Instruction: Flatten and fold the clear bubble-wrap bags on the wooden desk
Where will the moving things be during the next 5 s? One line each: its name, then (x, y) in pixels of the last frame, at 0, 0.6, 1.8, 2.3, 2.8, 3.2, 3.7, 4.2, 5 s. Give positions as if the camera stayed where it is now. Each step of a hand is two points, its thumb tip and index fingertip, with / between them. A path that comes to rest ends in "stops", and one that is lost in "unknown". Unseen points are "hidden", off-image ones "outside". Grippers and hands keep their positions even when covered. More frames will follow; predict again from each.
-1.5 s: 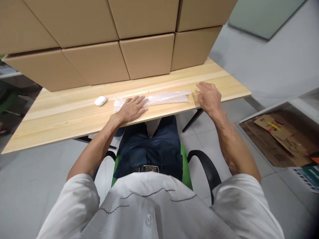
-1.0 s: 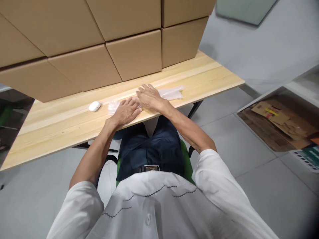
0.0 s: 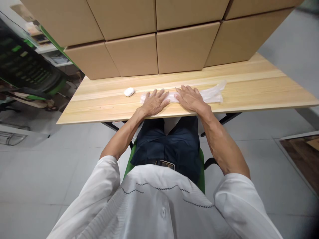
clear bubble-wrap bag: (174, 98) (174, 98) (174, 98) (174, 98) (174, 98) (174, 98) (174, 98) (174, 98) (187, 96)
left hand: (168, 101)/(168, 92) (167, 98)/(166, 91) (167, 100)/(167, 92) (165, 100)/(164, 92) (161, 99)/(160, 92) (171, 101)/(168, 88) (182, 104)/(184, 94) stops
right hand: (176, 95)/(176, 88) (181, 93)/(182, 87) (195, 94)/(199, 87) (197, 96)/(203, 86) (196, 95)/(202, 86) (196, 96)/(202, 86) (198, 96)/(202, 88) (188, 103)/(185, 93) (191, 99)/(185, 97)

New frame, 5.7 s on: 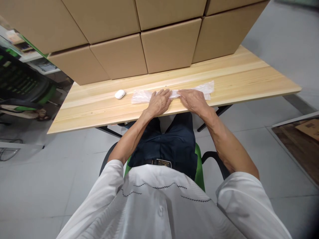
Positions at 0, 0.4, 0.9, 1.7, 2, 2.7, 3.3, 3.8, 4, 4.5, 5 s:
clear bubble-wrap bag: (173, 94) (174, 94) (174, 94) (165, 96) (166, 94) (165, 94) (169, 92) (171, 93) (172, 92) (171, 93) (163, 95)
left hand: (170, 99)/(172, 92) (170, 99)/(172, 92) (169, 98)/(172, 93) (186, 97)/(188, 82) (183, 94)/(186, 92) (181, 93)/(186, 92) (181, 87)/(184, 88) (180, 84)/(183, 88) (182, 87)/(184, 92) (182, 92)/(185, 93) (183, 94)/(185, 93)
right hand: (182, 96)/(176, 94) (182, 97)/(176, 94) (185, 96)/(179, 93) (191, 93)/(187, 89) (193, 94)/(187, 87) (191, 94)/(188, 87) (190, 86)/(193, 75) (186, 90)/(182, 89) (188, 87)/(187, 87) (200, 84)/(209, 63) (191, 95)/(188, 90)

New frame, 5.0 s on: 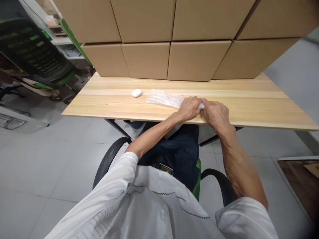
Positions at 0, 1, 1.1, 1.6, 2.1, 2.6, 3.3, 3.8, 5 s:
clear bubble-wrap bag: (180, 102) (193, 105) (193, 104) (194, 104) (192, 103) (190, 99) (187, 93) (186, 94) (188, 106)
left hand: (197, 105)/(199, 105) (179, 105)/(182, 105) (176, 105)/(180, 104) (164, 104)/(168, 103) (162, 103)/(165, 102) (160, 101)/(166, 101) (160, 91)/(162, 86) (159, 93)/(155, 77) (169, 108)/(171, 107)
right hand: (204, 108)/(202, 103) (195, 107)/(191, 104) (195, 107)/(191, 104) (198, 107)/(194, 105) (208, 107)/(204, 105) (211, 106)/(207, 101) (212, 108)/(208, 102) (211, 107)/(208, 102) (192, 110)/(189, 112)

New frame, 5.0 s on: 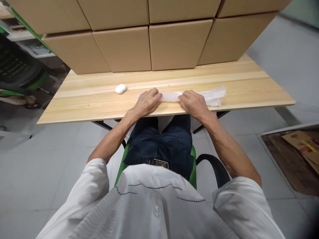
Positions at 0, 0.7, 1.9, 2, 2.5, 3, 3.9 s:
left hand: (158, 101)/(160, 100) (154, 96)/(153, 100) (146, 91)/(147, 94) (145, 91)/(147, 94) (144, 91)/(146, 93) (145, 93)/(148, 95) (144, 96)/(150, 95)
right hand: (181, 100)/(178, 103) (190, 96)/(188, 99) (192, 91)/(195, 93) (193, 91)/(195, 92) (201, 92)/(198, 92) (192, 97)/(194, 94) (202, 97)/(199, 96)

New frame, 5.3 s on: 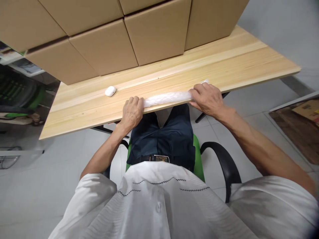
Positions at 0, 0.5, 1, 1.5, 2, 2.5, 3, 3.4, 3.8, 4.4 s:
clear bubble-wrap bag: (168, 98) (169, 100) (169, 102) (166, 98) (165, 93) (164, 90) (164, 90) (159, 82) stops
left hand: (139, 106)/(144, 102) (154, 111)/(146, 99) (148, 113)/(147, 105) (138, 104)/(143, 100) (136, 100)/(140, 96) (135, 100)/(140, 95) (136, 99)/(140, 95) (138, 89)/(135, 91) stops
right hand: (191, 101)/(188, 96) (190, 100)/(188, 95) (184, 102)/(191, 96) (183, 97)/(191, 96) (188, 90)/(191, 89) (183, 88)/(189, 88) (185, 89)/(189, 87) (180, 83)/(186, 86) stops

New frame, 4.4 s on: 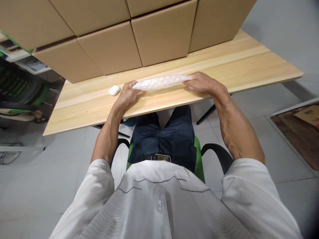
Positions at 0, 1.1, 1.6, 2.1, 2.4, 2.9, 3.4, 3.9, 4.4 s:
clear bubble-wrap bag: (162, 82) (162, 82) (157, 73) (128, 73) (130, 76) (130, 80) (132, 86) (136, 90) (138, 92)
left hand: (143, 86)/(139, 90) (141, 89)/(136, 88) (140, 76)/(141, 80) (167, 77)/(163, 78) (154, 67)/(152, 87) (134, 61)/(136, 86) (124, 61)/(128, 86) (120, 66)/(126, 84) (137, 64)/(134, 84)
right hand: (184, 84)/(189, 87) (184, 83)/(187, 88) (185, 81)/(185, 85) (161, 90)/(161, 89) (159, 94)/(160, 92) (160, 96)/(162, 96) (161, 98)/(164, 98) (163, 100)/(167, 99) (166, 100)/(170, 98)

